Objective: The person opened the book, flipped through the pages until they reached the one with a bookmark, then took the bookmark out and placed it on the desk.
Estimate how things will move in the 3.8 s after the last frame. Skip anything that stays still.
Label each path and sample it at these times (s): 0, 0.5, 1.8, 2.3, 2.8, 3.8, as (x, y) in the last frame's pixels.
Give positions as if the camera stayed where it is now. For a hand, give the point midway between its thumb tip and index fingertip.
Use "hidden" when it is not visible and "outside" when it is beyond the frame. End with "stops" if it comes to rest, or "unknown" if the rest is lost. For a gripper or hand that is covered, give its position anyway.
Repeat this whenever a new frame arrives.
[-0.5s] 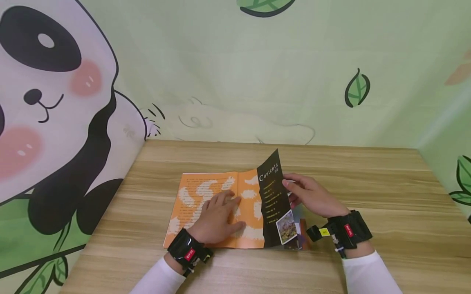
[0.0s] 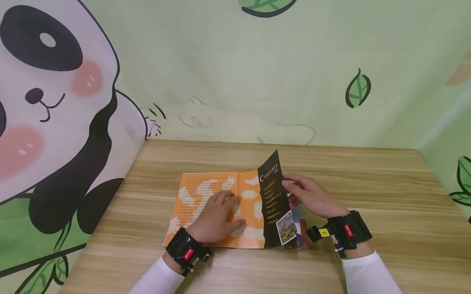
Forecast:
left hand: (240, 204) (239, 202) (252, 195) (248, 195) (236, 195) (210, 181)
right hand: (276, 178) (276, 178) (257, 183) (255, 185) (261, 182) (270, 187)

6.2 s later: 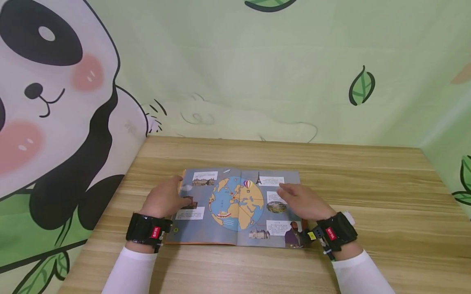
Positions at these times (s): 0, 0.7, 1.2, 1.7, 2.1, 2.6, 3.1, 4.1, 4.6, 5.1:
left hand: (189, 186) (216, 190) (237, 205) (239, 210) stops
right hand: (272, 184) (273, 184) (273, 184) (273, 184) (273, 184) (275, 184) (279, 182) (285, 180) (288, 177) (292, 175)

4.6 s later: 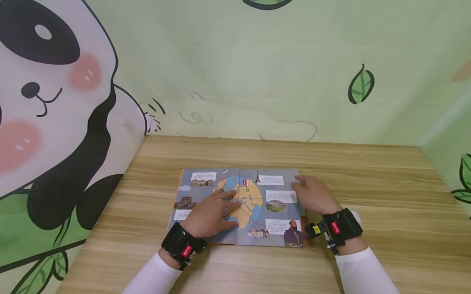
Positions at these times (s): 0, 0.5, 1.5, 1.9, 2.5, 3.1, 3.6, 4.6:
right hand: (287, 177) (291, 174) (292, 175) (292, 175) (287, 175) (281, 173) (277, 173) (264, 174)

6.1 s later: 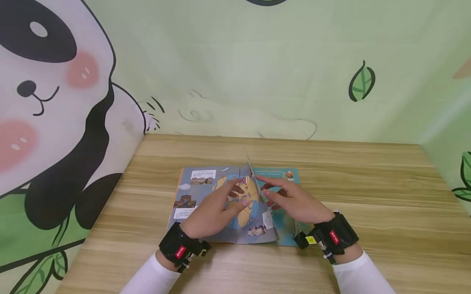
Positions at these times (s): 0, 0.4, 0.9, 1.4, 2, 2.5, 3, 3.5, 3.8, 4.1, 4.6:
left hand: (243, 186) (244, 184) (244, 185) (239, 187) (235, 185) (231, 183) (224, 179) (215, 175) (208, 175) (204, 175) (200, 175)
right hand: (255, 181) (252, 184) (249, 187) (254, 185) (263, 187) (267, 188) stops

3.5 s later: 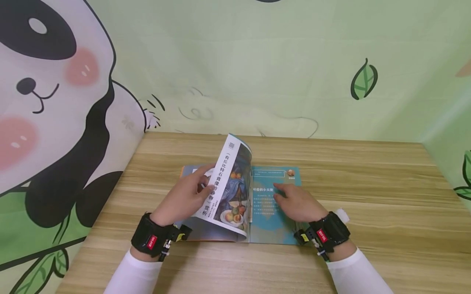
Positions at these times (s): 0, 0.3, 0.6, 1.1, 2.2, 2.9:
left hand: (216, 173) (209, 173) (205, 174) (201, 174) (195, 178) unknown

